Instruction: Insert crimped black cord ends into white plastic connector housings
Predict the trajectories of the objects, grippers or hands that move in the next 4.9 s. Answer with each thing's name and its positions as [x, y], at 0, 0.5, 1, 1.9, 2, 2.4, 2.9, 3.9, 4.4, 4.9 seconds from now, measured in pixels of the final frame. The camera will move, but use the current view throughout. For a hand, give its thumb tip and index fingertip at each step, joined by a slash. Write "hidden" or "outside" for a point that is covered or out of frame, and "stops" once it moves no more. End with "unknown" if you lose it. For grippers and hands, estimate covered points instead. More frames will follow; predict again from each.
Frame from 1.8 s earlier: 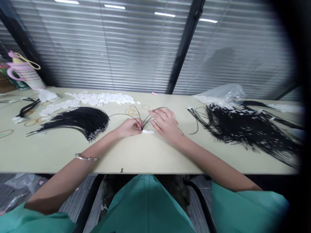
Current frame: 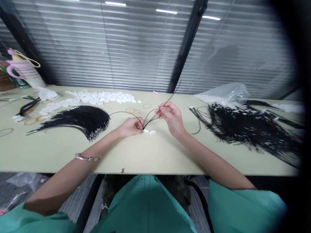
left hand: [142, 132]/[143, 128] [142, 132]/[144, 128] [143, 132]/[144, 126] [145, 130]/[144, 121] [144, 131]/[144, 122] [142, 131]/[144, 126] [142, 131]/[144, 127] [142, 134]/[143, 129] [141, 135]/[143, 131] [142, 135]/[145, 130]
right hand: [163, 107]/[161, 107] [157, 118]/[150, 117] [150, 127]/[146, 127] [150, 124]/[145, 121] [151, 124]/[146, 122] [151, 124]/[146, 125] [154, 123]/[149, 126] [199, 94]/[193, 92] [207, 98]/[199, 92] [167, 123]/[167, 120]

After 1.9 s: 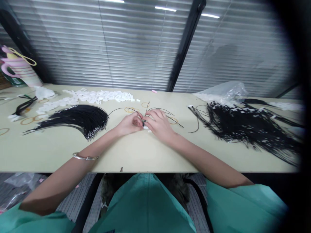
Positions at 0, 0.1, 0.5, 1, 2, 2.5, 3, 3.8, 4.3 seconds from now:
left hand: [143, 129]/[143, 119] [143, 129]/[143, 121] [141, 130]/[142, 125] [141, 130]/[143, 126] [140, 133]/[142, 128] [140, 134]/[141, 130] [141, 134]/[144, 129] stops
right hand: [149, 123]/[144, 120] [150, 123]/[145, 120] [150, 123]/[145, 124] [152, 121]/[148, 125] [198, 93]/[192, 90] [205, 96]/[198, 90] [165, 121]/[165, 118] [157, 127]/[157, 126] [158, 126]/[157, 125]

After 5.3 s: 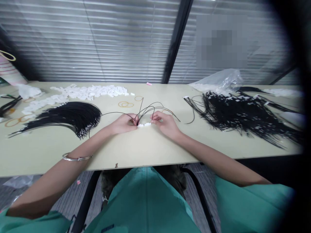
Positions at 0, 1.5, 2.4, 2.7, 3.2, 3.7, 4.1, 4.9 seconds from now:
left hand: [137, 127]/[137, 125] [137, 127]/[138, 125] [137, 125]/[138, 123] [136, 125]/[138, 124] [137, 125]/[138, 123] [138, 125]/[140, 121] [146, 126]/[148, 121] [146, 120]/[148, 118]

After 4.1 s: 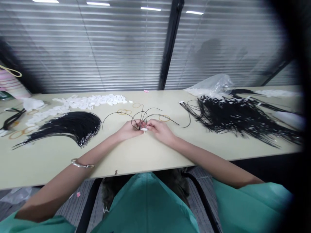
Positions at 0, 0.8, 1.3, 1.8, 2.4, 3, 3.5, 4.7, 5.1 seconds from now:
left hand: [145, 131]/[146, 127] [144, 126]/[146, 124] [144, 127]/[145, 125] [145, 126]/[145, 123] [143, 126]/[142, 124] [143, 127]/[141, 123] [143, 128]/[140, 124] [144, 126]/[139, 124] [143, 126]/[144, 121]

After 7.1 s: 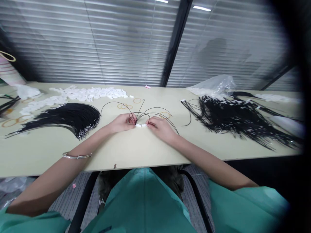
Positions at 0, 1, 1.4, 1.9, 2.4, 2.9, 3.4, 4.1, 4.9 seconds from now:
left hand: [135, 127]/[137, 122] [136, 127]/[136, 124] [135, 127]/[136, 124] [136, 127]/[137, 124] [136, 127]/[136, 124] [135, 127]/[136, 124] [135, 127]/[136, 124] [135, 126]/[136, 124] [138, 126]/[131, 125]
right hand: [149, 125]/[146, 125] [161, 115]/[151, 110] [146, 117]/[141, 116] [141, 117]/[140, 118] [142, 119]/[141, 120] [166, 93]/[163, 93] [186, 96]/[185, 98] [169, 132]/[168, 133] [162, 130]/[160, 129]

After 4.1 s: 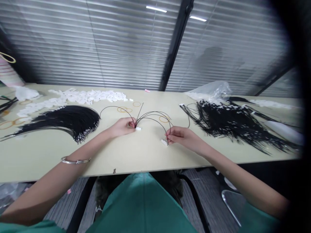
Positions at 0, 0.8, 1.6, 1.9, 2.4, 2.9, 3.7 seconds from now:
left hand: [135, 130]/[136, 127] [138, 129]/[131, 128] [148, 132]/[148, 130] stops
right hand: [169, 136]/[168, 137] [161, 134]/[160, 133] [150, 130]/[151, 127] [152, 127]/[154, 124] [151, 128]/[155, 125] [152, 128]/[157, 126] [153, 127]/[158, 128]

